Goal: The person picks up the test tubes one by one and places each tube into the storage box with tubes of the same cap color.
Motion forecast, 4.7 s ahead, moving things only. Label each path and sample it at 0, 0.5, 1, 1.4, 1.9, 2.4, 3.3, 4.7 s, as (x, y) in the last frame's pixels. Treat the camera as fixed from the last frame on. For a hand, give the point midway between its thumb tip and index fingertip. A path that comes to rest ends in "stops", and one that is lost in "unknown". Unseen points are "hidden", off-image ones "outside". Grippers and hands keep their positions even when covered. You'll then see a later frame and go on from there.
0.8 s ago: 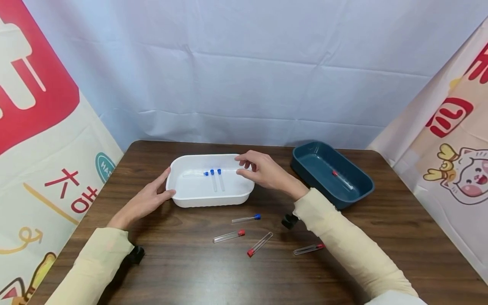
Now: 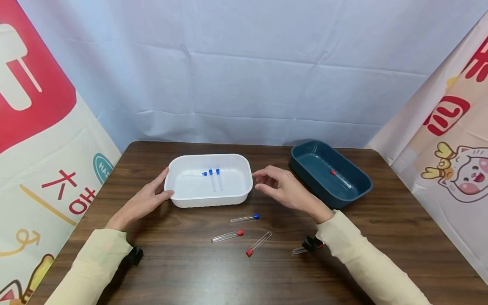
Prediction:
blue-capped test tube: (245, 219) (245, 219) (245, 219) (245, 219) (244, 218) (244, 218) (249, 214) (270, 204)
right hand: (260, 183) (262, 195) (260, 205) (259, 211) (259, 212) (256, 213) (260, 215) (279, 208)

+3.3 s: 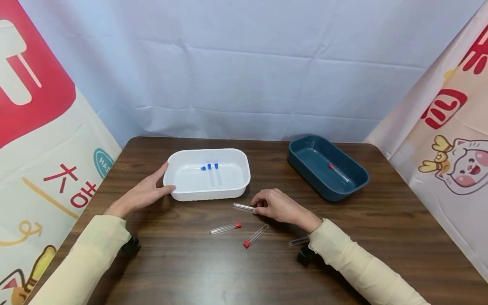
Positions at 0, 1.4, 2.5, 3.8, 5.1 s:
blue-capped test tube: (246, 208) (268, 198) (271, 198) (272, 198) (267, 180)
right hand: (258, 209) (276, 202) (276, 199) (275, 200) (270, 180)

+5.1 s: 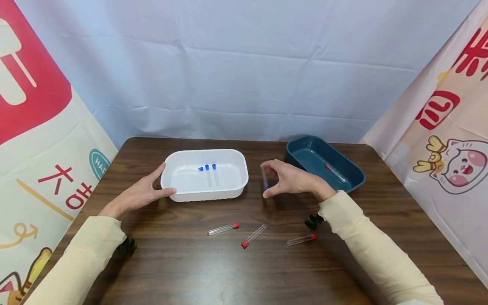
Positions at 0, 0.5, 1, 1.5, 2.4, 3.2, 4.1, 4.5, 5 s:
blue-capped test tube: (265, 180) (248, 163) (233, 155) (225, 156) (223, 160) (229, 179) stops
right hand: (268, 180) (250, 165) (235, 158) (228, 158) (227, 162) (230, 161) (244, 155) (253, 158) (267, 165)

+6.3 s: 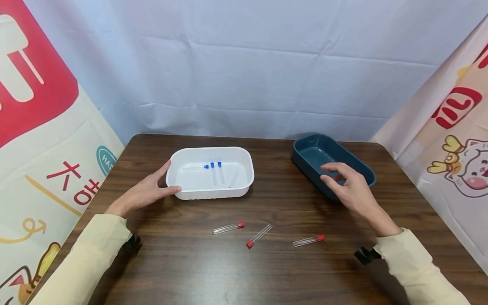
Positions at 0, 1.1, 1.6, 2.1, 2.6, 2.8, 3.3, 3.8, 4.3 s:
dark teal storage box: (333, 167) (333, 167) (333, 167) (333, 167) (333, 167) (331, 168) (327, 168) (323, 169) (318, 170)
right hand: (327, 174) (370, 177) (375, 182) (369, 186) (366, 189) (367, 188) (366, 184) (368, 176) (365, 172)

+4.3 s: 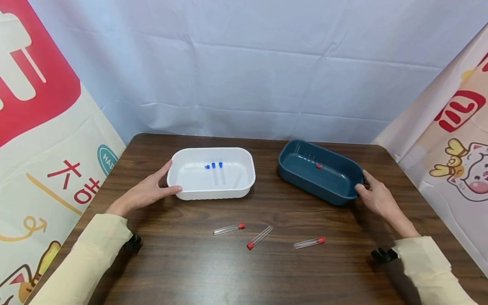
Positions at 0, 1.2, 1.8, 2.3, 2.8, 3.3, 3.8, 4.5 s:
dark teal storage box: (320, 172) (314, 177) (313, 177) (313, 177) (313, 177) (311, 178) stops
right hand: (367, 174) (355, 169) (353, 170) (353, 178) (354, 184) (353, 181) stops

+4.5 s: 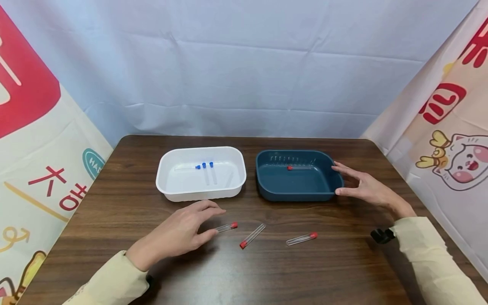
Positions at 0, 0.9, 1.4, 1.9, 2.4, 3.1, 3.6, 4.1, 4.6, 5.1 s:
red-capped test tube: (223, 228) (223, 228) (223, 226) (226, 229) (228, 230) (227, 231) (228, 232) (228, 233) (228, 232) (237, 227)
left hand: (227, 221) (232, 224) (233, 225) (237, 226) (237, 225) (237, 225) (237, 231) (237, 232) (236, 233) (246, 226)

